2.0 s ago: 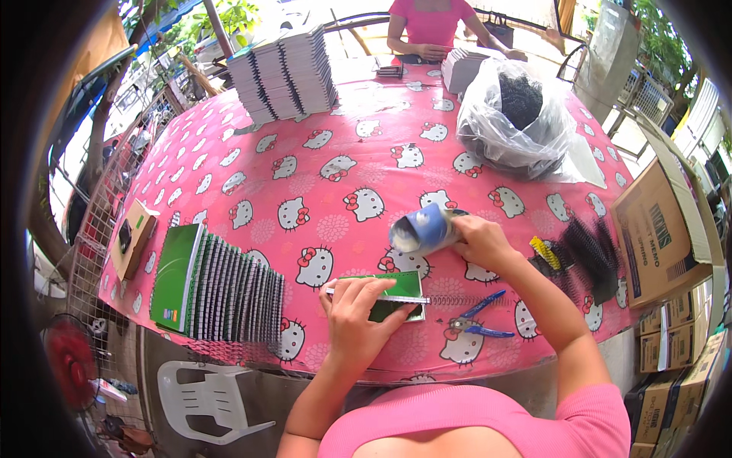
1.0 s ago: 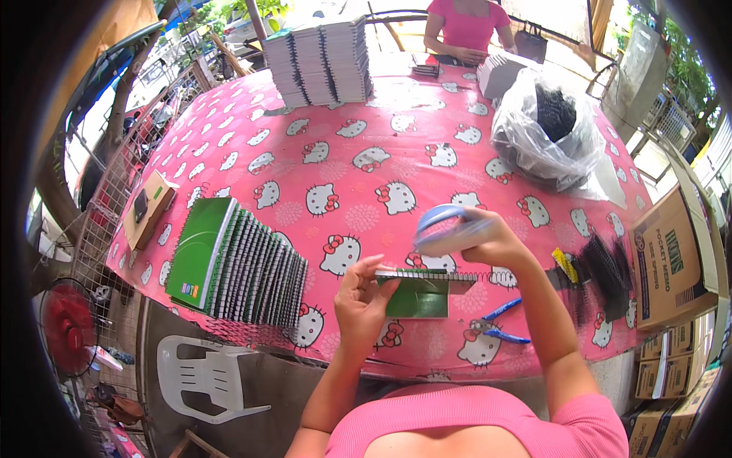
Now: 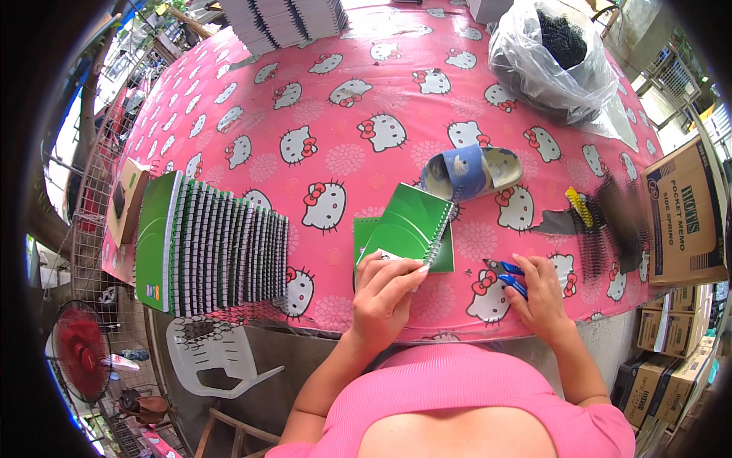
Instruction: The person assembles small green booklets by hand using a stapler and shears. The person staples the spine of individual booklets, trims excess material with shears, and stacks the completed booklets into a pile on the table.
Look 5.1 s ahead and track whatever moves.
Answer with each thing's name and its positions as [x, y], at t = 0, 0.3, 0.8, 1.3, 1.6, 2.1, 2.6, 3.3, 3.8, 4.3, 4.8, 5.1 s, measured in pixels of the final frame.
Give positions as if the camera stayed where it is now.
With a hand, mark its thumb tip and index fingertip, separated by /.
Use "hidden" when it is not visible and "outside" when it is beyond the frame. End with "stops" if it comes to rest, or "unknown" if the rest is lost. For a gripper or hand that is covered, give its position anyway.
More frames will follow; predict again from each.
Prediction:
blue-handled cutters: [508, 275] [512, 285] [476, 295] [476, 299] [475, 303] [480, 304] [483, 308] [455, 311] [527, 277] stops
green spiral booklet: [408, 228] [410, 234] [410, 232] [410, 237] [415, 240] [416, 236] [423, 243] [417, 247] [241, 369] [158, 253] [148, 251] [148, 251]
green spiral booklet: [368, 236] [368, 236] [368, 236] [368, 236] [368, 236] [368, 236] [368, 236] [368, 236] [368, 236] [368, 236] [422, 234] [430, 227]
black spiral coil: [441, 232] [435, 241] [433, 240] [426, 244] [430, 246] [431, 243] [436, 252] [434, 253] hidden hidden hidden hidden
left hand: [414, 282]/[420, 275] [426, 280]/[415, 272] [425, 275]/[417, 267] [412, 276]/[405, 267] [420, 276]/[412, 272] [424, 273]/[413, 264] [426, 274]/[410, 270] [421, 282]/[416, 280] [256, 421]/[208, 391] [136, 294]/[145, 261] [363, 282]/[313, 226] [378, 253]/[341, 222]
right hand: [506, 293]/[519, 256] [504, 303]/[507, 272] [472, 312]/[477, 275] [473, 316]/[478, 280] [473, 317]/[477, 282] [473, 320]/[481, 283] [477, 323]/[485, 287] [464, 324]/[462, 299] [336, 331]/[240, 333] [180, 194]/[180, 145] [442, 234]/[456, 211] [449, 224]/[463, 200]

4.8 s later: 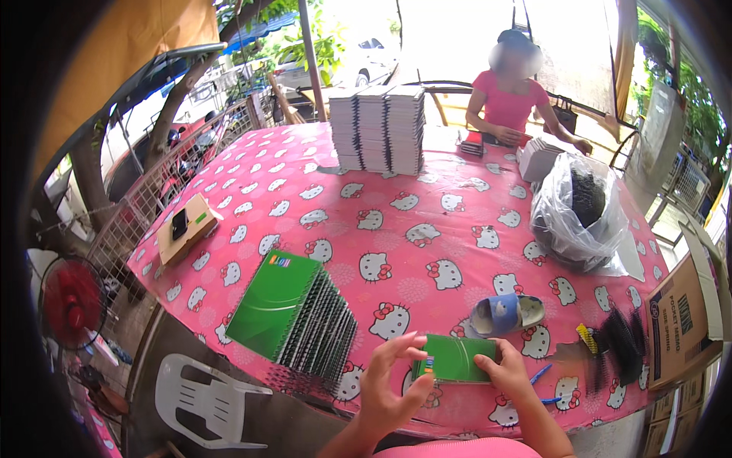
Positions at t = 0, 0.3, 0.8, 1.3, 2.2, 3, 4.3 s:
blue slide sandal: [506, 314] [506, 314] [506, 314] [506, 314] [506, 314] [506, 314] [521, 330]
black spiral coil: hidden hidden hidden hidden [526, 362] [509, 365] [513, 365]
left hand: [431, 376]/[408, 331] [430, 364]/[402, 336] [454, 369]/[446, 333] [477, 358]/[478, 351] [479, 364]/[477, 357] [476, 366]/[478, 355] [478, 366]/[470, 349]
right hand: [475, 359]/[488, 342] [482, 351]/[496, 334] [472, 364]/[489, 353] [582, 342]/[590, 336] [511, 354]/[511, 342] [492, 368]/[499, 355] [522, 344]/[515, 322]

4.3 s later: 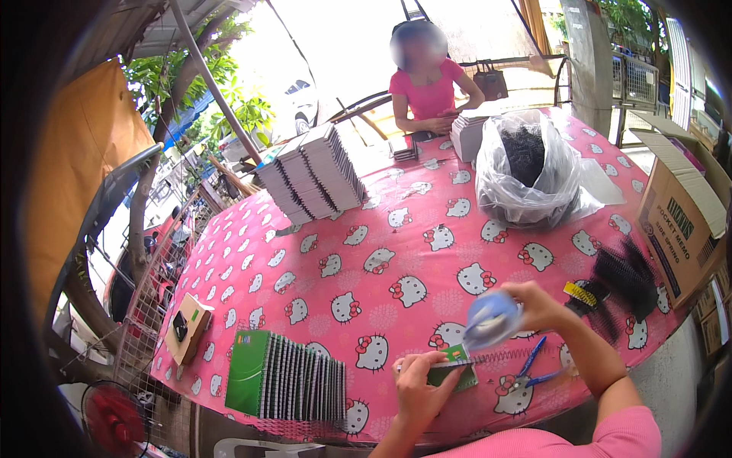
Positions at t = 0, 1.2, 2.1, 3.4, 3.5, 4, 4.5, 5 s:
blue slide sandal: [494, 319] [491, 304] stops
blue-handled cutters: [528, 371] [524, 373] [476, 392] [509, 372] stops
green spiral booklet: [440, 366] [407, 352] [415, 372] [243, 365] stops
green spiral booklet: [462, 378] [462, 378] [462, 378] [435, 389] [435, 380] [434, 360] [440, 388] [423, 395]
black spiral coil: [494, 357] [424, 347] [413, 366] hidden hidden hidden hidden hidden
left hand: [459, 369]/[442, 357] [426, 388]/[411, 390] [395, 398]/[385, 398] [432, 366]/[433, 353] [439, 362]/[441, 344] [440, 356]/[445, 323] [446, 373]/[450, 359] [394, 377]/[388, 364]
right hand: [501, 332]/[486, 313] [537, 375]/[527, 343] [494, 398]/[490, 381] [448, 403]/[441, 393] [441, 416]/[433, 397] [597, 299]/[600, 293] [491, 399]/[478, 379] [453, 395]/[454, 376]

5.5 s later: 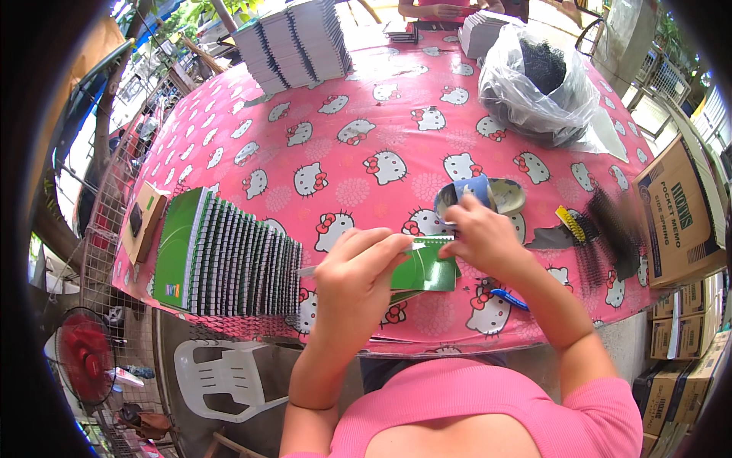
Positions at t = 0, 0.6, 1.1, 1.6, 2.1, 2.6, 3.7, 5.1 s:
blue slide sandal: [480, 198] [480, 198] [480, 198] [480, 198] [463, 201] [470, 207] [408, 195] [461, 191]
green spiral booklet: [400, 247] [397, 248] [399, 245] [398, 240] [396, 247] [418, 252] [409, 254] [366, 284]
black spiral coil: hidden hidden [475, 237] [463, 235] [460, 246] [465, 245] [422, 236] hidden
left hand: [400, 258]/[405, 237] [427, 245]/[430, 217] [424, 248]/[425, 233] [415, 248]/[414, 227] [412, 255]/[406, 237] [429, 250]/[415, 235] [367, 243]/[361, 221] [371, 291]/[351, 270]
right hand: [447, 250]/[454, 220] [436, 310]/[442, 225] [457, 237]/[456, 224] [439, 243]/[443, 222] [466, 224]/[465, 205] [488, 219]/[477, 193] [438, 206]/[420, 182] [380, 283]/[353, 277]

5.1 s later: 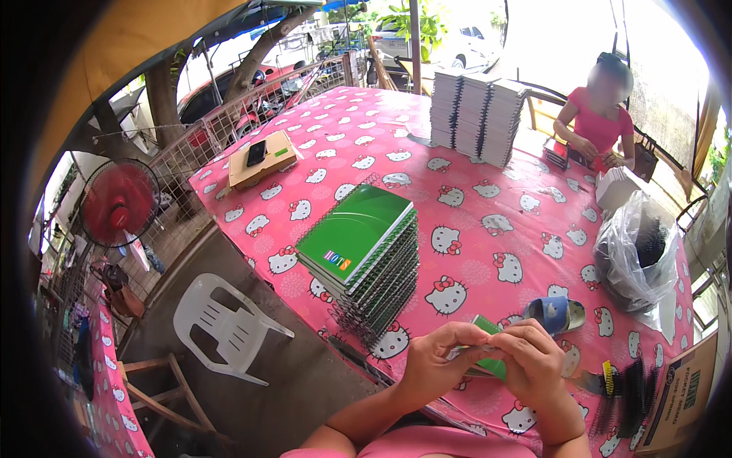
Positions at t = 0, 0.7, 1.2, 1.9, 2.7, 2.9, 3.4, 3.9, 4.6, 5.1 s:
green spiral booklet: [480, 347] [352, 232] stops
green spiral booklet: [489, 362] [489, 362] [489, 362] [483, 343] stops
black spiral coil: hidden hidden hidden hidden hidden [580, 364] [544, 362] stops
left hand: [482, 354]/[480, 332] [275, 228]/[305, 218] [324, 433]/[333, 397] [482, 345]/[495, 316] [512, 353]/[515, 343] stops
right hand: [498, 351]/[492, 338] [395, 193]/[396, 185] [534, 331]/[542, 333] [499, 355]/[515, 347] [614, 382]/[620, 375] [578, 362]/[586, 347] [535, 350]/[538, 341] [535, 351]/[539, 340] [534, 358]/[536, 349] [531, 356]/[537, 347]

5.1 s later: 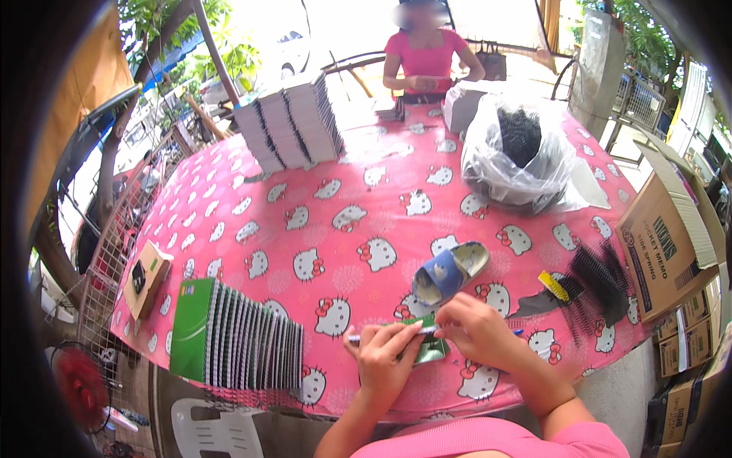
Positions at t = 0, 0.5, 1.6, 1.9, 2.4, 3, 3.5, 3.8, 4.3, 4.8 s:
blue slide sandal: [450, 273] [450, 273] [450, 273] [450, 273] [517, 263] [447, 283] [445, 263] [453, 282] stops
blue-handled cutters: [517, 334] [517, 334] [517, 334] [517, 334] [517, 334] [517, 334] [517, 334] [480, 362] [417, 375] [478, 353]
green spiral booklet: [397, 335] [394, 335] [398, 332] [396, 333] [411, 336] [406, 342] [411, 333] [393, 333] [411, 331] [195, 330]
black spiral coil: [457, 329] [451, 334] [449, 331] [450, 329] [461, 332] [431, 327] [409, 322] [409, 330] [410, 328] hidden
left hand: [419, 340]/[418, 326] [419, 341]/[414, 326] [420, 333]/[414, 322] [418, 339]/[412, 325] [419, 338]/[410, 328] [393, 332]/[370, 309] [376, 334]/[369, 320] [397, 367]/[399, 363] [401, 362]/[398, 354] [146, 356]/[151, 363]
right hand: [436, 333]/[438, 320] [433, 337]/[439, 328] [439, 332]/[443, 325] [434, 337]/[436, 315] [467, 282]/[460, 258] [445, 306]/[436, 283] [480, 269]/[471, 247] [493, 371]/[491, 334] [432, 384]/[431, 357] [487, 357]/[494, 331]

